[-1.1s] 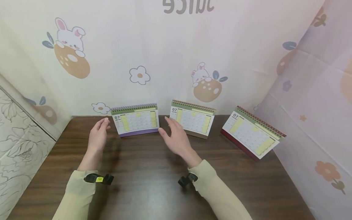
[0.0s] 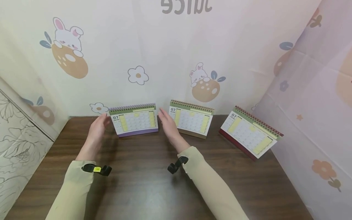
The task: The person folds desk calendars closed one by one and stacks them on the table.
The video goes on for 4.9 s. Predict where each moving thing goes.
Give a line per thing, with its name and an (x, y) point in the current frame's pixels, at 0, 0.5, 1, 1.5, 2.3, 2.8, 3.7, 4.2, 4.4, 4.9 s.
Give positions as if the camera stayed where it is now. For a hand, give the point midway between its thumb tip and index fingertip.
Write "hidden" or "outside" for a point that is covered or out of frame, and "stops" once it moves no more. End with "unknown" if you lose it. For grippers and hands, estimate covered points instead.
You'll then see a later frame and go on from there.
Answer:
purple desk calendar: (135, 120) (135, 120) (134, 120) (135, 120) (133, 122) (130, 126) (128, 133) (125, 139) (123, 142) (123, 144)
left hand: (110, 112) (111, 110) (113, 108) (115, 108) (112, 109) (109, 110) (106, 117) (102, 122) (101, 124) (101, 127)
right hand: (165, 109) (167, 105) (164, 106) (163, 106) (162, 109) (161, 112) (160, 120) (158, 127) (156, 131) (152, 139)

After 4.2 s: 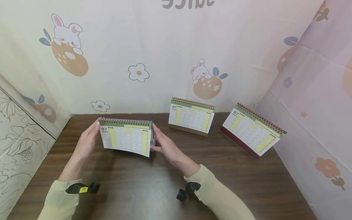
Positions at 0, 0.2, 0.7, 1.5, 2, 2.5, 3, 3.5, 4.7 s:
purple desk calendar: (126, 137) (124, 140) (124, 143) (124, 149) (123, 152) stops
left hand: (103, 120) (102, 122) (102, 125) (107, 127) (109, 128) (109, 128) (110, 126) (111, 129) (113, 125)
right hand: (159, 125) (157, 129) (153, 138) (152, 155) (149, 162) (151, 164) (155, 162) (156, 161) (158, 160)

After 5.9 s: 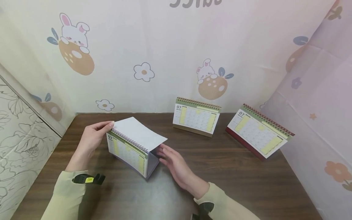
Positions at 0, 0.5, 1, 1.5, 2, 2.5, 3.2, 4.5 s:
left hand: (116, 122) (116, 122) (117, 122) (117, 121) (115, 120) (112, 119) (103, 118) (97, 120)
right hand: (166, 148) (164, 141) (159, 140) (160, 137) (159, 134) (157, 135) (152, 138) (144, 149)

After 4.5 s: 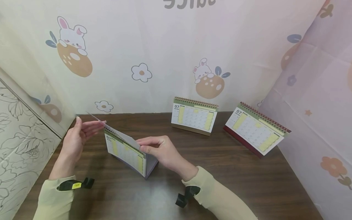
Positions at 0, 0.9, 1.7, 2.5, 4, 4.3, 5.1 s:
purple desk calendar: (127, 152) (127, 152) (123, 154) (121, 156) (126, 153) stops
left hand: (95, 121) (86, 126) (86, 131) (96, 138) (107, 141) (108, 140) (111, 139)
right hand: (142, 148) (139, 159) (141, 164) (142, 168) (149, 163) (149, 164) (152, 162)

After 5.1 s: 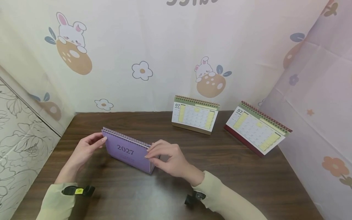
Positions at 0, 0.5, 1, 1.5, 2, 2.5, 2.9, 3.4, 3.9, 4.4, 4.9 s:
left hand: (111, 138) (111, 140) (111, 138) (111, 137) (111, 137) (110, 135) (110, 132) (110, 129) (112, 130) (113, 132) (112, 134)
right hand: (153, 161) (159, 148) (157, 151) (156, 152) (156, 152) (156, 151) (156, 152) (155, 151) stops

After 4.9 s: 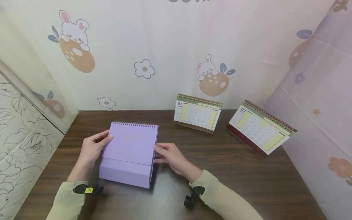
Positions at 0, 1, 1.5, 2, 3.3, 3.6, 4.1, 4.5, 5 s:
purple desk calendar: (129, 154) (132, 156) (134, 157) (136, 159) stops
left hand: (115, 133) (118, 136) (120, 140) (124, 145) (126, 147) (126, 147) (126, 150) (130, 156) (141, 164)
right hand: (156, 148) (158, 151) (162, 149) (163, 151) (165, 151) (166, 150) (162, 150) (155, 160) (153, 169)

